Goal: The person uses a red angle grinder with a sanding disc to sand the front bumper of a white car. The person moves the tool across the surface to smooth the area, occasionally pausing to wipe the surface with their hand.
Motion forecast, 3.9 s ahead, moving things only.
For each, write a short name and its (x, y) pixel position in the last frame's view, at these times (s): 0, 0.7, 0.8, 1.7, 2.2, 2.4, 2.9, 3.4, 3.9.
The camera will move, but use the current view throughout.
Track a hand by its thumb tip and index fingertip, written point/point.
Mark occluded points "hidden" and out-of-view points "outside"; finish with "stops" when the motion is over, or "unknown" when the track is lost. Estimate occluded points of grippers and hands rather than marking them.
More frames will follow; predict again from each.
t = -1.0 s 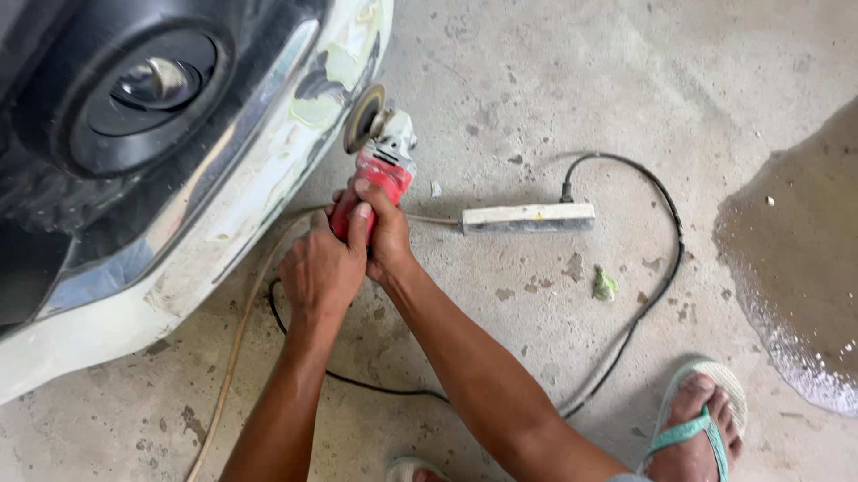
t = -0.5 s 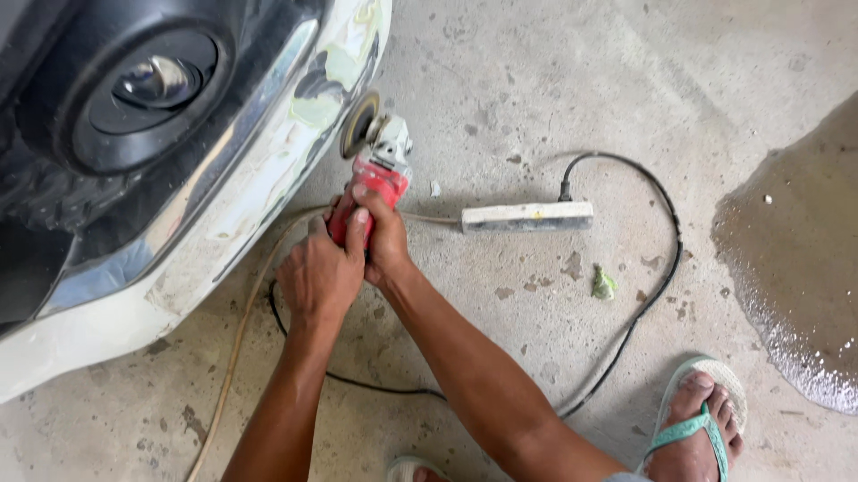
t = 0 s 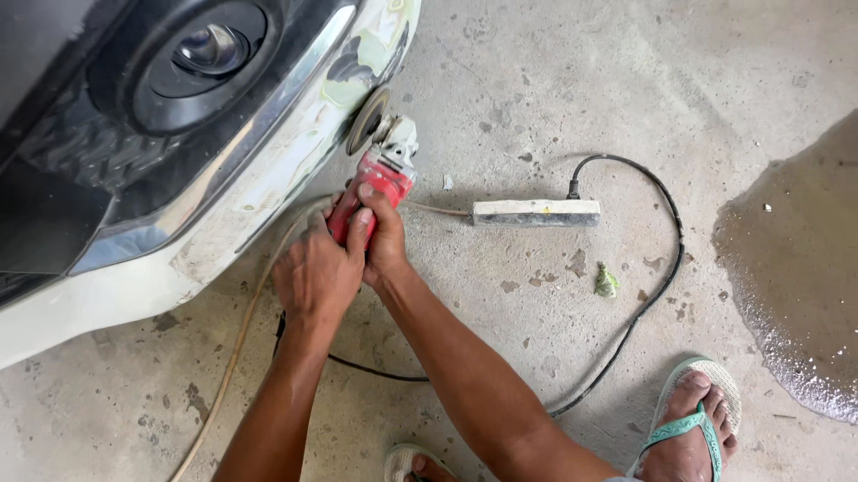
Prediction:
red angle grinder: (381, 181) (315, 281) (318, 271) (314, 274) (317, 271) (303, 293) (316, 275) (357, 235) (404, 171)
left hand: (368, 216)/(331, 233) (301, 318)/(273, 324) (305, 309)/(274, 314) (298, 316)/(265, 320) (305, 312)/(272, 323) (293, 331)/(261, 340) (310, 315)/(276, 326) (341, 275)/(309, 283) (391, 205)/(361, 214)
right hand: (360, 191)/(339, 197) (286, 296)/(288, 293) (290, 286)/(291, 285) (280, 292)/(279, 294) (293, 286)/(285, 288) (284, 308)/(272, 311) (287, 288)/(285, 288) (323, 247)/(325, 247) (378, 171)/(375, 178)

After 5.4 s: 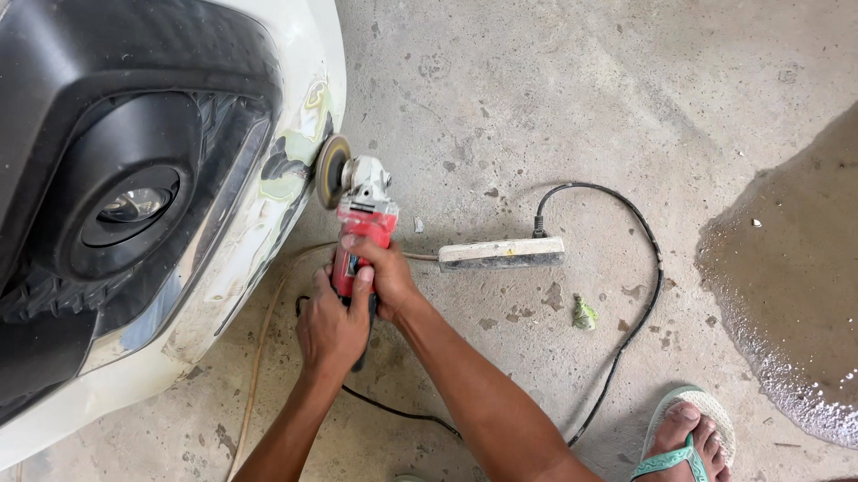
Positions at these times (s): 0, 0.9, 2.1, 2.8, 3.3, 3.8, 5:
red angle grinder: (366, 226) (371, 234) (388, 181) (387, 206) (381, 226) (353, 209) (348, 344)
left hand: (367, 266)/(335, 273) (376, 267)/(346, 272) (373, 225)/(395, 204) (374, 245)/(378, 242) (366, 267)/(380, 258) (363, 248)/(394, 223) (335, 380)/(366, 366)
right hand: (335, 238)/(342, 240) (338, 238)/(346, 245) (345, 204)/(377, 191) (349, 226)/(366, 225) (348, 251)/(367, 243) (298, 249)/(347, 220) (324, 375)/(341, 343)

